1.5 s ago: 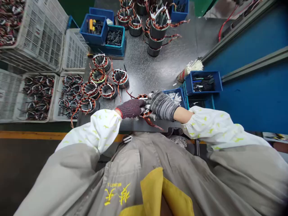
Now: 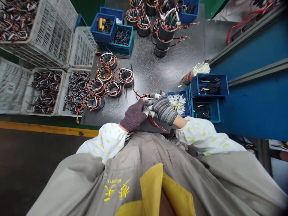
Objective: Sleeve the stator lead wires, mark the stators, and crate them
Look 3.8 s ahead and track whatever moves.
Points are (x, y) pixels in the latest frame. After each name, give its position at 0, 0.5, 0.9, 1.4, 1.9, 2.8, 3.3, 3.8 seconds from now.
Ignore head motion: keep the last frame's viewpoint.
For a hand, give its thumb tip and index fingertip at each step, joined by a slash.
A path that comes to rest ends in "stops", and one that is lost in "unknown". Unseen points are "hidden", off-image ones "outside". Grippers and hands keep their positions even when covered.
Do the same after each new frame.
copper-wound stator with lead wires: (148, 106) (150, 106) (149, 106) (148, 107) (151, 106) (148, 104) (121, 103) (121, 104)
left hand: (145, 109)/(145, 103) (143, 102)/(144, 97) (144, 102)/(144, 98) (140, 102)/(138, 98) (148, 104)/(149, 96) (157, 115)/(153, 112) (130, 105)/(125, 104) (148, 113)/(149, 108)

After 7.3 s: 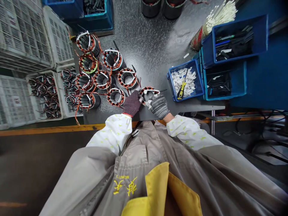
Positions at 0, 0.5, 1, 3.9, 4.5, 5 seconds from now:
copper-wound stator with lead wires: (148, 97) (149, 98) (150, 98) (150, 99) (150, 75) (153, 73)
left hand: (140, 99)/(139, 90) (142, 92)/(142, 85) (143, 98)/(138, 95) (150, 100)/(151, 95) (161, 92)/(164, 84) (181, 80)/(184, 73)
right hand: (146, 102)/(148, 103) (152, 96)/(152, 89) (148, 85)/(148, 86) unknown

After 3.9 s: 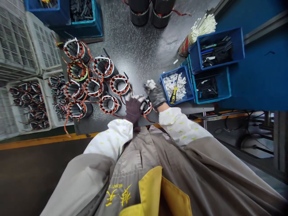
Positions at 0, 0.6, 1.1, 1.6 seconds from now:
copper-wound stator with lead wires: (144, 106) (143, 83) (146, 81) (146, 81)
left hand: (145, 106)/(145, 101) (155, 98)/(157, 90) (173, 86)/(175, 79) (170, 80)/(169, 75)

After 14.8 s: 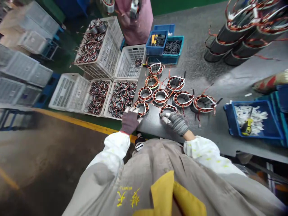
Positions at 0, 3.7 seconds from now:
left hand: (140, 118)/(138, 110) (102, 99)/(104, 100)
right hand: (161, 117)/(160, 114) (113, 104)/(114, 103)

